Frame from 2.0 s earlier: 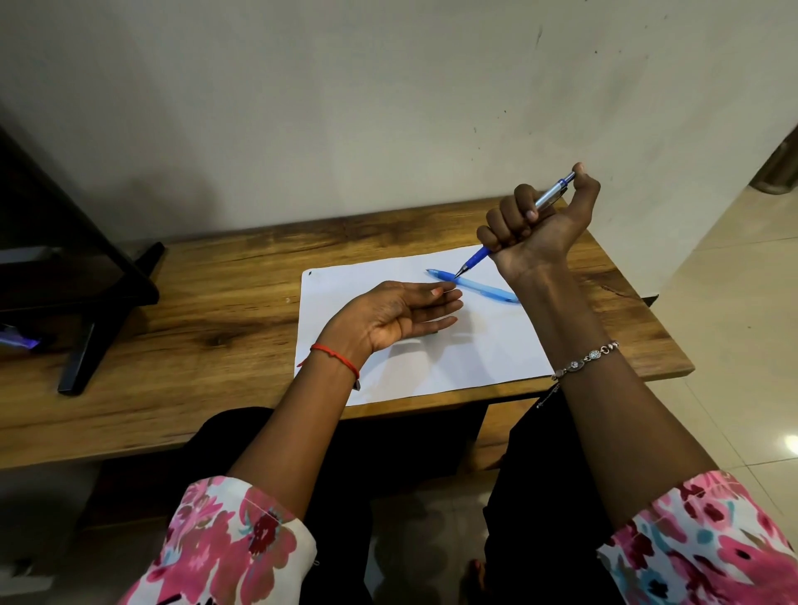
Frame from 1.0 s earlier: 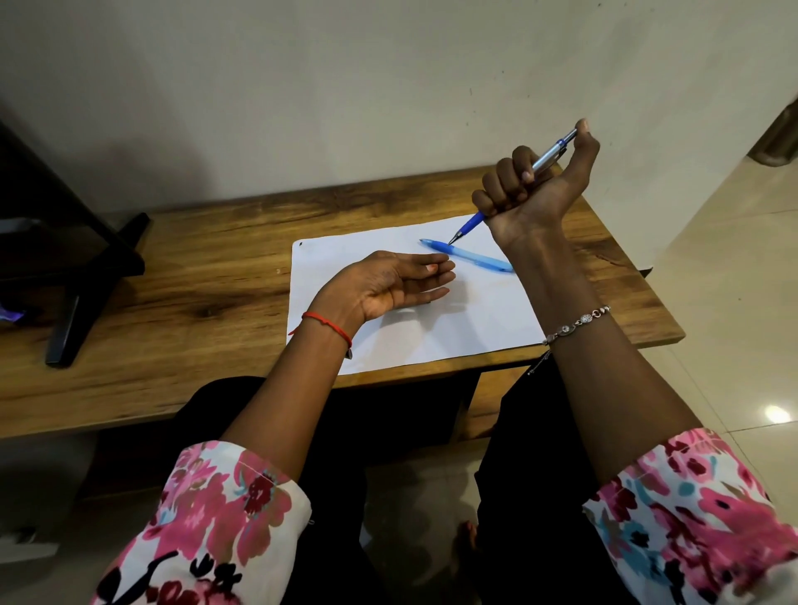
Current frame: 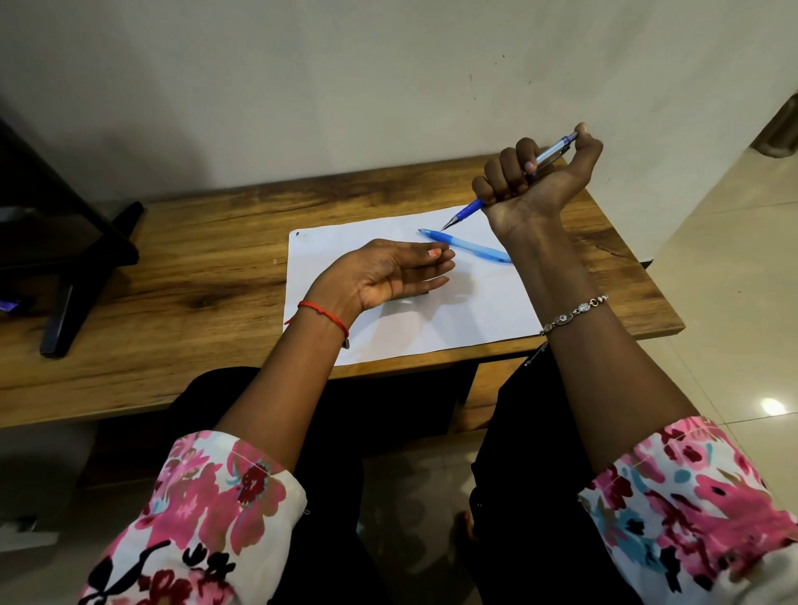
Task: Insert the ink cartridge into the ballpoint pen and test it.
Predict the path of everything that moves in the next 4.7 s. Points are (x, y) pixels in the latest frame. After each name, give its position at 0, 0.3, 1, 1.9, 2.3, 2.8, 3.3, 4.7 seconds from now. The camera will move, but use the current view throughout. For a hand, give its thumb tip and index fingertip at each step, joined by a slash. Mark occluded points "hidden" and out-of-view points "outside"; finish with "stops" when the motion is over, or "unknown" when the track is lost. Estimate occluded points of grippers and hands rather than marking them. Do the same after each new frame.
right hand: (573, 128)/(532, 175) (574, 138)/(533, 176) (569, 115)/(529, 170) (559, 110)/(519, 168) (562, 106)/(520, 164) (562, 108)/(522, 164) (560, 107)/(525, 162) (534, 96)/(503, 162)

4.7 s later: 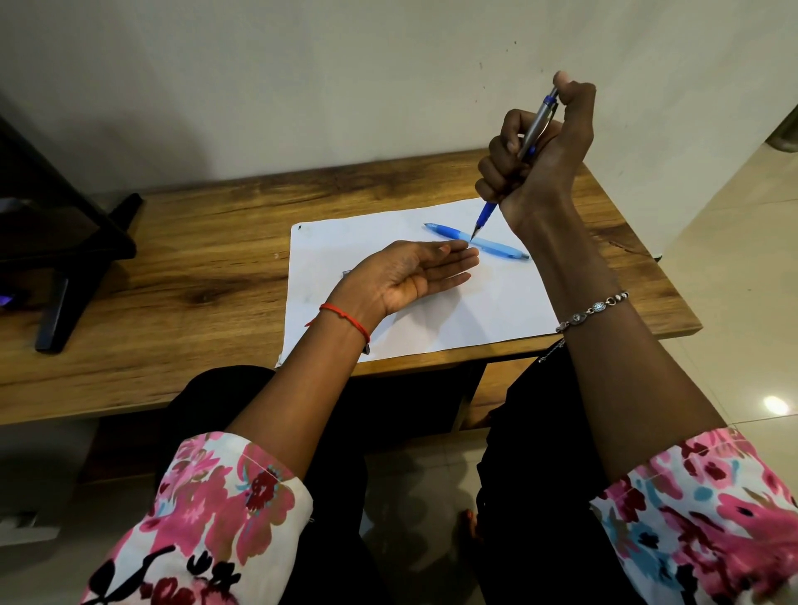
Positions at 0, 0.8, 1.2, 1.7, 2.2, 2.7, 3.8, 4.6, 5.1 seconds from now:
blue and silver mechanical pencil: (515, 163) (512, 165) (511, 166) (520, 158) (520, 158) (520, 162) (534, 157) (533, 158) (495, 162)
left hand: (452, 253)/(470, 253) (452, 253)/(468, 251) (451, 253)/(469, 252) (452, 252)/(470, 250) (454, 253)/(471, 252) (453, 256)/(473, 254) (450, 253)/(470, 252) (450, 253)/(470, 252) (436, 242)/(453, 232)
right hand: (551, 82)/(518, 152) (549, 87)/(513, 156) (550, 89)/(513, 153) (560, 84)/(512, 146) (562, 83)/(508, 146) (564, 85)/(516, 143) (596, 88)/(543, 151) (596, 92)/(542, 147) (509, 129)/(499, 135)

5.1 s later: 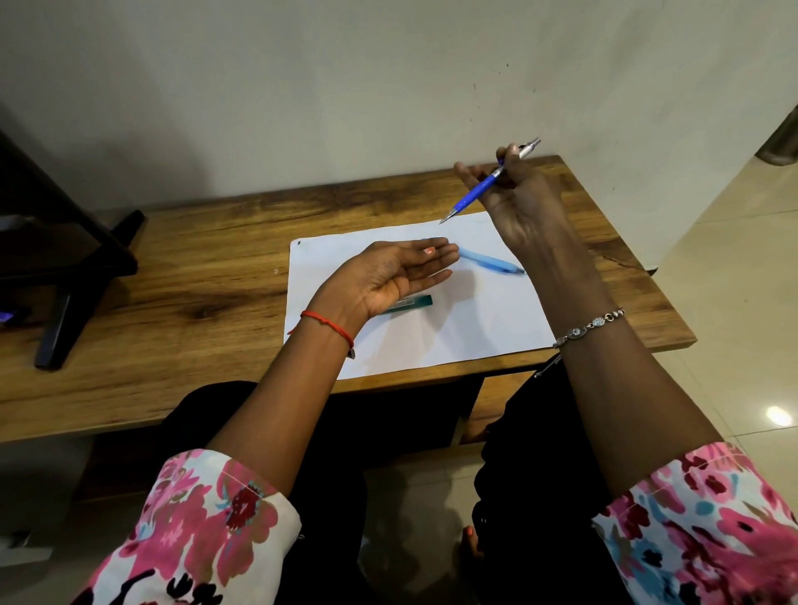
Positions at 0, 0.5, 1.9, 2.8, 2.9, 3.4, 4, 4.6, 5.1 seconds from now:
blue and silver mechanical pencil: (491, 180) (506, 182) (511, 182) (514, 181) (517, 179) (521, 180) stops
left hand: (433, 258)/(451, 248) (413, 249)/(425, 237) (435, 272)/(445, 263) (433, 253)/(452, 257) (433, 252)/(453, 256) (434, 254)/(453, 255) (436, 255)/(455, 253) stops
right hand: (504, 148)/(494, 154) (512, 180)/(512, 177) (561, 110)/(528, 181) (571, 116)/(531, 177) (576, 115)/(533, 175) (584, 117)/(539, 174) (583, 114)/(538, 174) (587, 117)/(543, 172) (589, 114)/(545, 170)

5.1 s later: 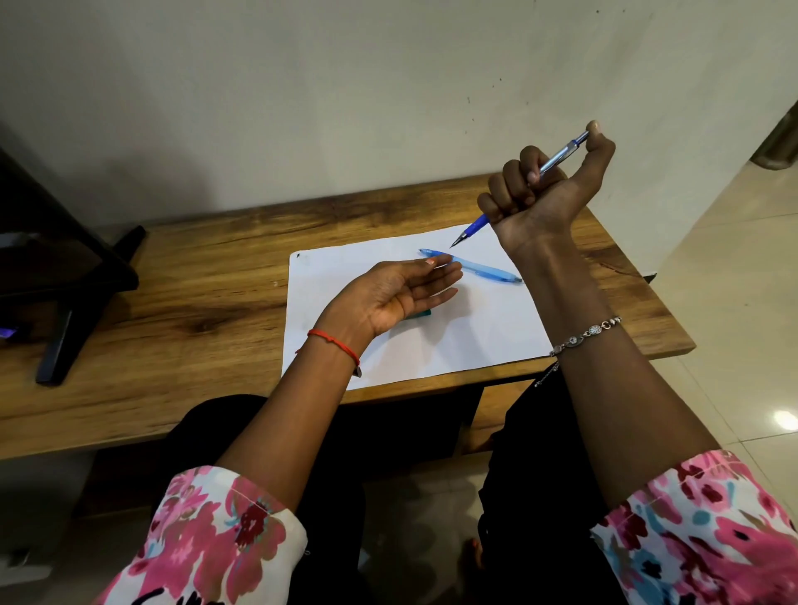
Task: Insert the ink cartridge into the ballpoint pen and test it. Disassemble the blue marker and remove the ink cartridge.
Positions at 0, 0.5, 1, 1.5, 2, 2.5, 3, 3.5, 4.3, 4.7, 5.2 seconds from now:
blue and silver mechanical pencil: (519, 190) (517, 192) (507, 189) (505, 190) (503, 193) (504, 191) (518, 192) (511, 192) (432, 224) (425, 254) (429, 276)
left hand: (436, 270)/(454, 265) (436, 269)/(454, 265) (443, 272)/(458, 272) (441, 274)/(456, 273) (442, 272)/(457, 272) (442, 272)/(457, 271) (438, 264)/(459, 253) (433, 236)/(442, 223) (368, 214)/(371, 220) (369, 233)/(374, 235) (360, 245)/(362, 244)
right hand: (579, 129)/(538, 184) (577, 129)/(537, 185) (541, 114)/(513, 186) (536, 114)/(508, 187) (537, 117)/(510, 188) (542, 116)/(514, 188) (587, 140)/(535, 184) (578, 152)/(531, 176) (444, 225)/(441, 217) (436, 268)/(434, 256) (442, 293)/(444, 274)

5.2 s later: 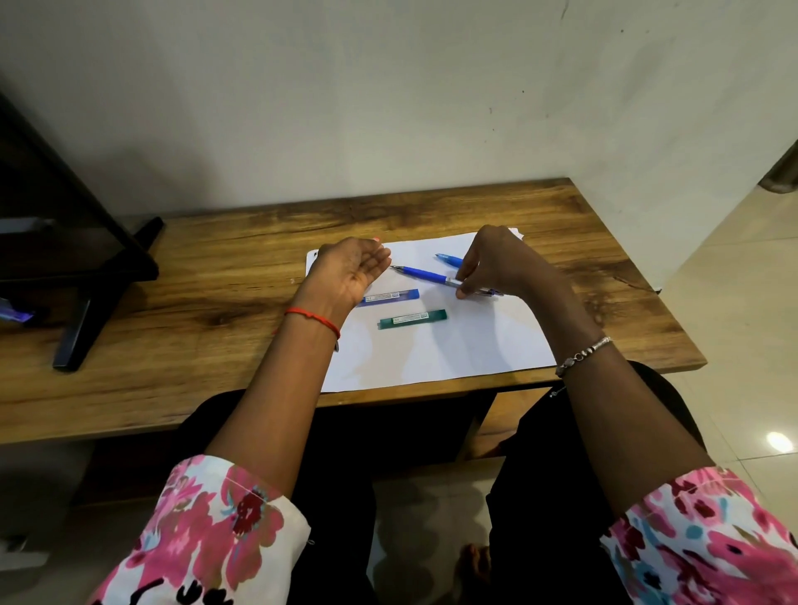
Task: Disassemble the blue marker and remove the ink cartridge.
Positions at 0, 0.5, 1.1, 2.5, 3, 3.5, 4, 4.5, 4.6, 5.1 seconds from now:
light blue translucent pen: (456, 263) (456, 263) (456, 263) (444, 218) (444, 218) (425, 224) (433, 229) (426, 230) (429, 232) (426, 237)
left hand: (380, 247)/(383, 246) (383, 248)/(386, 246) (371, 236)/(374, 234) (438, 223)/(429, 244) (442, 225)/(430, 252) (423, 230)/(416, 252) (436, 232)/(430, 241) (426, 234)/(420, 248) (427, 236)/(421, 252) (430, 239)/(425, 240)
right hand: (457, 298)/(460, 279) (459, 282)/(461, 272) (484, 284)/(489, 258) (471, 182)/(465, 198) (474, 180)/(469, 201) (481, 201)/(478, 208) (467, 205)/(466, 210) (483, 264)/(490, 261) (488, 275)/(492, 266) (492, 265)/(493, 260)

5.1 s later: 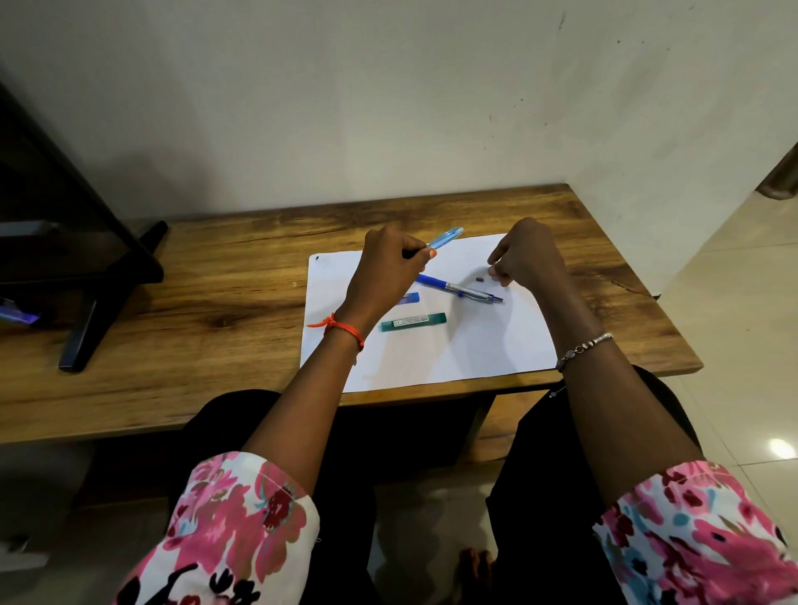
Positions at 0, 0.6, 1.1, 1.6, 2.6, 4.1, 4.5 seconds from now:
light blue translucent pen: (429, 247) (430, 253) (431, 258) (435, 270) stops
blue lead refill case: (408, 298) (408, 298) (408, 298) (408, 298) (413, 275) (411, 251) (414, 244)
left hand: (432, 248)/(427, 249) (434, 253)/(429, 244) (412, 250)/(412, 232) (397, 281)/(392, 271) (428, 270)/(424, 262) (418, 251)/(421, 243) (420, 249)/(423, 240)
right hand: (493, 273)/(495, 268) (490, 251)/(487, 242) (457, 267)/(461, 251) (463, 279)/(467, 262) (442, 248)/(441, 254) (442, 261)/(436, 263) (441, 260)/(436, 262)

